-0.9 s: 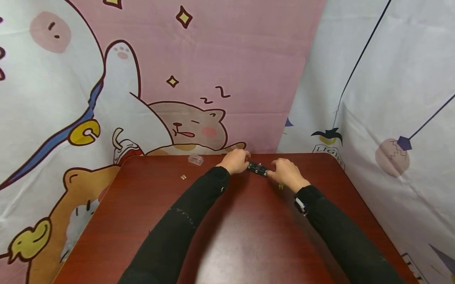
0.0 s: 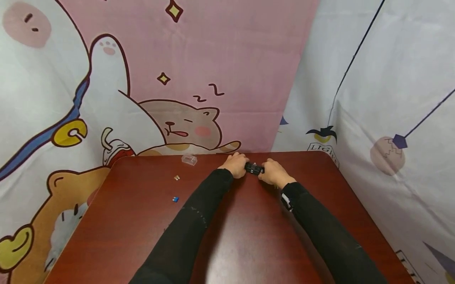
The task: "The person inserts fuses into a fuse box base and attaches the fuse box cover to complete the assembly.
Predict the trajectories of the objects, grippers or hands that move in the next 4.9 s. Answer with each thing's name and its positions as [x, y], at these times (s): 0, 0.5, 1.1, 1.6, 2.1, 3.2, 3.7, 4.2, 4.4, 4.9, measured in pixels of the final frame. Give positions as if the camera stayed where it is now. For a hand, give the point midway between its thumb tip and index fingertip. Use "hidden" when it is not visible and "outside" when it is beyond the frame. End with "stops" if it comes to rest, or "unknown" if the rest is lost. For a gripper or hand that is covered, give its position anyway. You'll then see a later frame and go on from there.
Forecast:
black fuse box base: [254, 169] [251, 172] [234, 191] [229, 194] stops
left hand: [246, 167] [243, 172] [225, 193] [220, 197] stops
right hand: [261, 173] [257, 176] [242, 193] [237, 198] [238, 198] [280, 170] [277, 182] [276, 187] stops

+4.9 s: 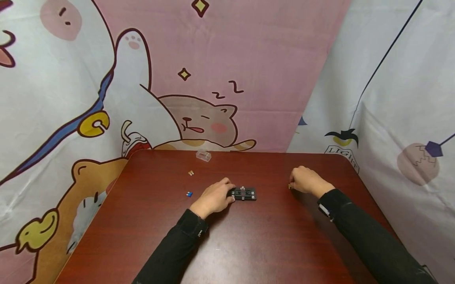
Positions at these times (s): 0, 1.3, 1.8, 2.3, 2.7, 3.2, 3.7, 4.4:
yellow blade fuse: [290, 187] [284, 180] [267, 181] [256, 181] [253, 184] hidden hidden hidden
right hand: [290, 188] [285, 184] [268, 185] [256, 183] [252, 186] [250, 189] [248, 192] [246, 193]

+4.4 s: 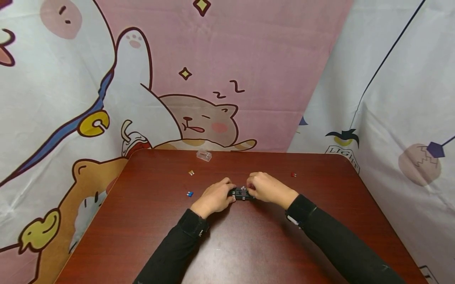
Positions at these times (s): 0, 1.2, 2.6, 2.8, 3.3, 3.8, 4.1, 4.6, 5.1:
right hand: [247, 193] [246, 193] [259, 188] [269, 180] [288, 170] [293, 173] stops

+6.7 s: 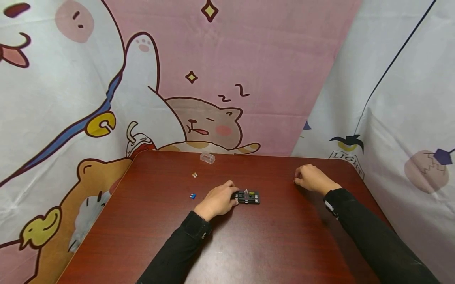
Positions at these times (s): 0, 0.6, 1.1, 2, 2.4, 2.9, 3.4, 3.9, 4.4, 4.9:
red blade fuse: [296, 181] [290, 177] [283, 175] [264, 182] [261, 187] [256, 192] [253, 195] stops
right hand: [296, 181] [291, 179] [284, 179] [265, 186] [261, 190] [256, 195] [253, 198] stops

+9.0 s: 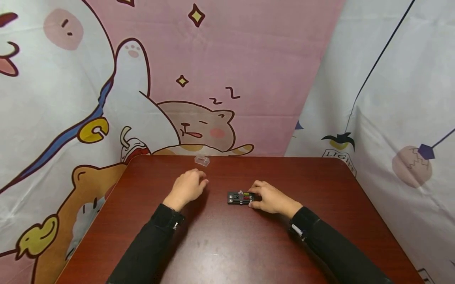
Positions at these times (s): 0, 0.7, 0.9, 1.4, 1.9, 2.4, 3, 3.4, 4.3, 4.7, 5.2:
orange blade fuse: [189, 177] [189, 177] [190, 178] [190, 178] [191, 178] [192, 178] [207, 172] [220, 177] [237, 190] hidden hidden
left hand: [205, 181] [185, 175] [186, 177] [187, 179] [186, 180] [189, 178] [205, 175] [218, 179] [236, 193] stops

